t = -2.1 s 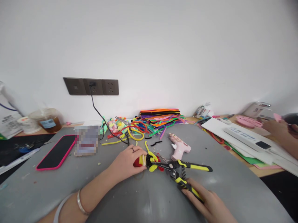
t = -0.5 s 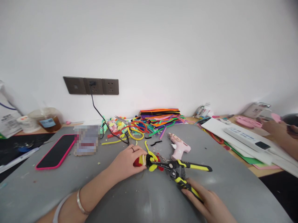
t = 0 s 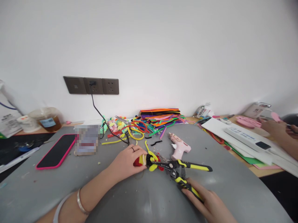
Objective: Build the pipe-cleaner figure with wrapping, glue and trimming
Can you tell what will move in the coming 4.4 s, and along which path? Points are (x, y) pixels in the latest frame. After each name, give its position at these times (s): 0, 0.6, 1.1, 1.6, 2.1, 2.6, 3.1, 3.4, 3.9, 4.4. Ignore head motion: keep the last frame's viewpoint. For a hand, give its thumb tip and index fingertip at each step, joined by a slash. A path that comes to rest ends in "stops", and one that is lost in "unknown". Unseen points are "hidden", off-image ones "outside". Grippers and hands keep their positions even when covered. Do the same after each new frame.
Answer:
red, yellow and black pipe-cleaner figure: (147, 160) (147, 160) (147, 160) (147, 160) (147, 160) (147, 160) (147, 160) (147, 160) (147, 159) (138, 142)
black and yellow wire-stripper pliers: (176, 170) (176, 170) (176, 170) (175, 170) (175, 170) (176, 170) (176, 170) (176, 170) (194, 166) (204, 164)
left hand: (143, 167)/(146, 156) (143, 167)/(146, 157) (143, 168)/(146, 157) (143, 167)/(146, 157) (144, 167)/(146, 157) (144, 168)/(146, 157) (144, 167)/(147, 157) (144, 167)/(147, 156) (146, 166)/(148, 155) (133, 133)/(142, 143)
right hand: (182, 188)/(180, 189) (182, 187)/(180, 189) (182, 188)/(179, 187) (182, 188)/(180, 187) (183, 189)/(179, 185) (182, 188)/(179, 185) (182, 188)/(179, 186) (183, 189)/(180, 188) (193, 183)/(190, 189) (201, 180)/(197, 183)

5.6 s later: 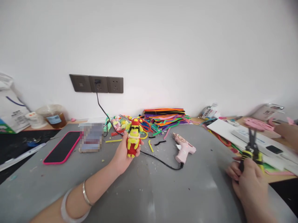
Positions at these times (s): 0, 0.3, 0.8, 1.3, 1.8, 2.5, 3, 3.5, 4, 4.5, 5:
red, yellow and black pipe-cleaner figure: (134, 139) (140, 140) (151, 150) (133, 136) (136, 138) (139, 139) (141, 140) (139, 141) (140, 145) (142, 148) (143, 148)
black and yellow wire-stripper pliers: (252, 152) (226, 147) (215, 148) (203, 149) stops
short black pipe-cleaner piece: (152, 138) (152, 138) (152, 138) (152, 138) (152, 138) (157, 126) (162, 124) (159, 130) (148, 141) (145, 144) (145, 145)
left hand: (128, 127)/(139, 137) (138, 135)/(143, 142) (151, 158)/(150, 145) (139, 139)/(132, 138) (143, 143)/(137, 135) (145, 146)/(140, 139) (146, 148)/(140, 140) (146, 148)/(140, 139) (148, 151)/(142, 140) (149, 154)/(144, 139) (151, 155)/(146, 141)
right hand: (243, 152)/(237, 160) (215, 153)/(218, 159) (210, 156)/(214, 160) (216, 154)/(215, 160) (158, 133)/(156, 137) (158, 129)/(158, 131) (163, 125)/(162, 125) (160, 129)/(162, 133) (150, 140)/(151, 143) (147, 141)/(149, 144) (147, 144)/(147, 145)

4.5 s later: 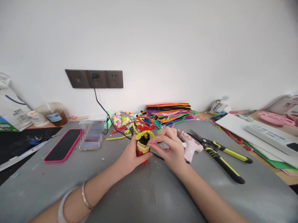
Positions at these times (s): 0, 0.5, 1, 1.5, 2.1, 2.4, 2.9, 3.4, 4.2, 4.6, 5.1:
red, yellow and black pipe-cleaner figure: (143, 146) (144, 147) (147, 151) (145, 147) (142, 142) (145, 143) (145, 141) (147, 142) (149, 143) stops
pink hot glue gun: (191, 145) (191, 145) (191, 145) (191, 145) (191, 145) (191, 145) (194, 147) (231, 147) hidden (178, 156) (178, 156)
short black pipe-cleaner piece: (146, 142) (146, 143) (150, 145) (159, 142) (166, 141) (166, 141) (166, 141) (166, 141) hidden hidden hidden
left hand: (151, 153)/(146, 137) (153, 155)/(148, 139) (154, 160)/(151, 143) (152, 153)/(149, 141) (147, 148)/(144, 141) (150, 150)/(146, 141) (150, 149)/(147, 138) (152, 150)/(147, 140) (152, 150)/(148, 142) (153, 153)/(148, 143) (154, 152)/(148, 142)
right hand: (149, 140)/(150, 143) (148, 143)/(148, 143) (152, 143)/(153, 145) (164, 139)/(162, 141) (171, 131)/(169, 134) (207, 146)/(207, 149) (182, 152)/(179, 154) (201, 158)/(199, 148) (185, 156)/(167, 153) (176, 157)/(166, 158) (175, 157)/(172, 167)

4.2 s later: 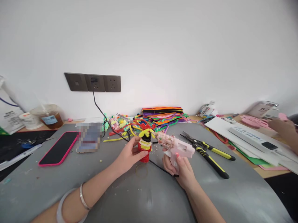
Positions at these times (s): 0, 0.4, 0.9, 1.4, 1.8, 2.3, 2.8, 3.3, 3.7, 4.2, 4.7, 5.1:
pink hot glue gun: (176, 148) (170, 149) (170, 149) (171, 149) (172, 148) (172, 148) (174, 149) (174, 149) (173, 150) (171, 150) (170, 151) (164, 153)
right hand: (178, 154)/(162, 153) (170, 156)/(161, 158) (169, 155)/(167, 166) (169, 156)/(168, 168) (170, 155)/(169, 168) (169, 156)/(162, 157) (171, 157)/(162, 149) (171, 157)/(162, 156) (168, 158)/(162, 152) (167, 158)/(160, 150) (169, 158)/(161, 148) (159, 160)/(162, 152)

